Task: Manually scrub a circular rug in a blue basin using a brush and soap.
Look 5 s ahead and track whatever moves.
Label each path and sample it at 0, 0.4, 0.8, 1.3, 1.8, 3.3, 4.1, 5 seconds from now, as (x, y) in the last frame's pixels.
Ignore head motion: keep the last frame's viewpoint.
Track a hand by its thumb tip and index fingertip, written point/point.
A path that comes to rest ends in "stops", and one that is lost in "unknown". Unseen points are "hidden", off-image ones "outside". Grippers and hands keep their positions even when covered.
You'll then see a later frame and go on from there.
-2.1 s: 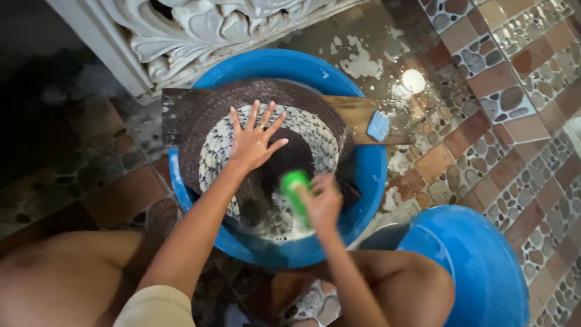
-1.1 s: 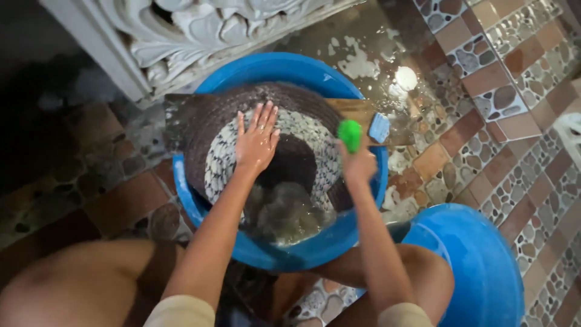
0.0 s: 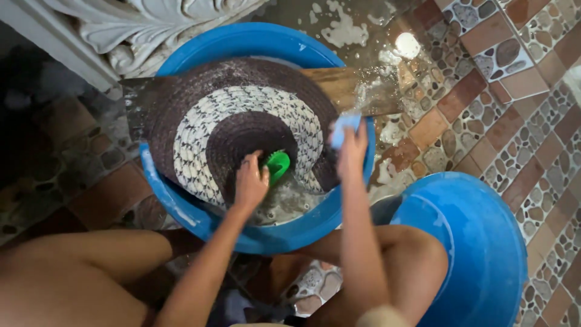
green scrub brush: (275, 168) (270, 168) (269, 137) (284, 111) (279, 92) (268, 175) (285, 89) (271, 93)
light blue soap bar: (345, 130) (285, 199) (285, 180) (285, 148) (285, 96) (287, 190) (274, 117) (348, 108)
left hand: (269, 169)/(263, 158) (260, 182)/(267, 161) (262, 125)/(269, 140) (279, 96)/(286, 95) (275, 94)/(281, 89) (257, 160)/(262, 158) (281, 96)/(287, 93) (243, 110)/(230, 85)
right hand: (346, 123)/(349, 113) (290, 185)/(285, 186) (278, 127)/(281, 113) (294, 80)/(298, 62) (276, 95)/(270, 71) (301, 186)/(292, 169) (273, 100)/(276, 83) (263, 107)/(283, 73)

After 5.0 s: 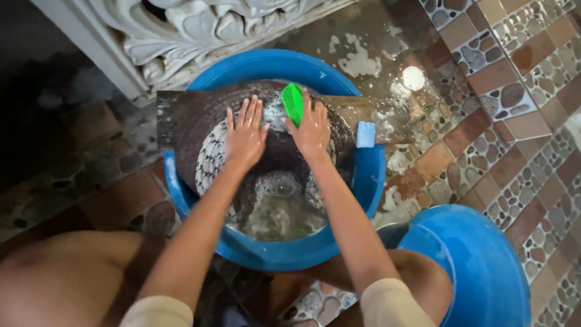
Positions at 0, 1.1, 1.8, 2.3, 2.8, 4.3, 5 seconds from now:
brown and white braided rug: (268, 145) (268, 145) (268, 145) (268, 145) (268, 145) (286, 141) (275, 140)
green scrub brush: (293, 107) (284, 100) (327, 112) (286, 104) (252, 98) (358, 182) (344, 73)
left hand: (265, 121)/(255, 97) (233, 134)/(223, 105) (243, 163)/(222, 110) (240, 158)/(223, 105) (236, 150)/(226, 102) (331, 131)/(328, 110) (215, 104)/(197, 102)
right hand: (284, 119)/(306, 90) (270, 111)/(286, 96) (311, 122)/(328, 96) (286, 125)/(300, 105) (249, 115)/(262, 101) (342, 185)/(359, 178) (333, 90)/(360, 63)

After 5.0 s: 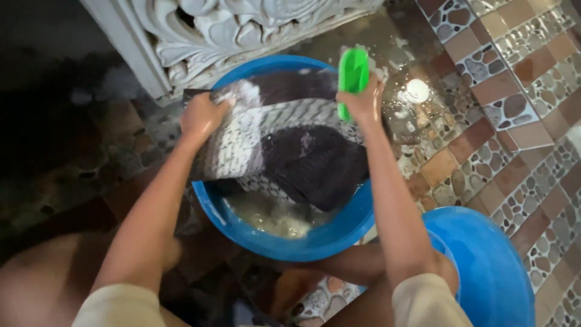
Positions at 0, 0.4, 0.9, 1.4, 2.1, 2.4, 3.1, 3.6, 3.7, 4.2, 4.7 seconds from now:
green scrub brush: (352, 80) (275, 219) (255, 114) (286, 126) (265, 143) (262, 144) (310, 107) (263, 113) (315, 99) (319, 132) (278, 144)
left hand: (233, 103)/(216, 101) (222, 115)/(206, 106) (242, 131)/(233, 106) (248, 133)/(242, 109) (258, 173)/(247, 114) (252, 165)/(246, 112) (258, 170)/(244, 107) (257, 170)/(245, 111) (258, 171)/(243, 108) (258, 168)/(245, 105) (256, 166)/(245, 105)
right hand: (341, 95)/(367, 71) (282, 235)/(277, 214) (253, 126)/(274, 98) (283, 136)/(293, 115) (260, 156)/(276, 131) (258, 151)/(277, 132) (299, 114)/(312, 108) (256, 124)/(272, 109) (304, 105)/(314, 97) (305, 139)/(325, 130) (269, 154)/(288, 136)

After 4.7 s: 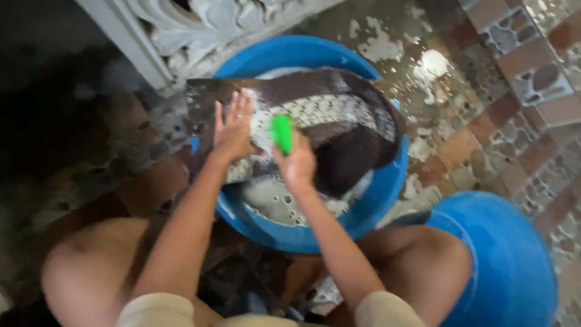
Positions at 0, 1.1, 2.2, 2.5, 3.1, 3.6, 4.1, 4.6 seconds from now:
brown and white braided rug: (304, 127) (301, 133) (273, 140) stops
green scrub brush: (282, 134) (416, 156) (334, 172) (330, 182) (304, 144) (270, 120) (281, 127) (343, 116)
left hand: (261, 157)/(248, 94) (283, 86)/(262, 86) (268, 129)/(248, 102) (258, 126)/(246, 102) (247, 126)/(239, 105) (247, 127)/(240, 108) (256, 129)/(237, 106) (261, 133)/(233, 107)
right hand: (273, 145)/(293, 125) (401, 153)/(411, 150) (330, 162)/(335, 165) (326, 168)/(325, 173) (293, 148)/(308, 131) (264, 136)/(285, 113) (273, 136)/(292, 111) (319, 114)/(334, 106)

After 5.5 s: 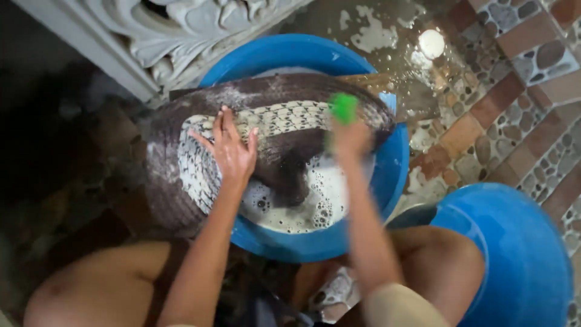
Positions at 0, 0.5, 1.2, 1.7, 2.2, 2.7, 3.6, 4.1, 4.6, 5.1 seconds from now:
brown and white braided rug: (268, 144) (268, 144) (268, 144) (268, 144) (268, 144) (268, 144) (248, 143) (263, 142) (259, 140) (256, 146)
green scrub brush: (343, 112) (295, 107) (359, 110) (358, 102) (305, 112) (289, 123) (332, 155) (352, 169) (349, 145) (337, 171)
left hand: (254, 126)/(225, 107) (248, 129)/(239, 111) (244, 131)/(231, 110) (250, 133)/(236, 110) (248, 128)/(236, 107) (250, 123)/(241, 105) (376, 110)/(367, 101) (254, 76)/(240, 86) (220, 96)/(213, 105) (298, 167)/(295, 160)
right hand: (326, 116)/(338, 110) (304, 115)/(296, 123) (347, 108)/(361, 100) (330, 98)/(347, 96) (295, 129)/(308, 124) (282, 137)/(301, 117) (344, 167)/(338, 169) (361, 151)/(357, 149) (369, 137)/(371, 134) (372, 155)/(358, 148)

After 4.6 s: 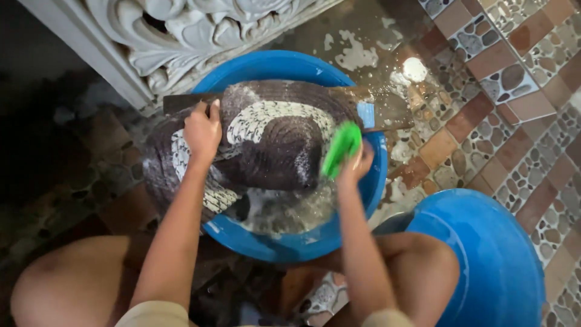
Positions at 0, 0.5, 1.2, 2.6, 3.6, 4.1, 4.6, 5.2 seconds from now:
brown and white braided rug: (254, 145) (250, 151) (274, 170) (274, 175) (334, 159) (300, 117) (291, 133) (290, 134)
green scrub brush: (341, 150) (330, 174) (374, 188) (364, 190) (428, 193) (396, 58) (388, 115) (358, 156)
left hand: (218, 103)/(210, 111) (293, 168)/(290, 161) (289, 210)/(289, 166) (298, 153)/(295, 150) (339, 155)/(324, 142) (285, 99)/(259, 108) (236, 135)/(241, 132) (252, 141)/(255, 143)
right hand: (360, 142)/(362, 140) (363, 158)/(350, 153) (347, 182)/(374, 169) (344, 197)/(369, 178) (408, 196)/(426, 186) (382, 90)/(392, 55) (364, 131)/(363, 117) (344, 149)/(348, 150)

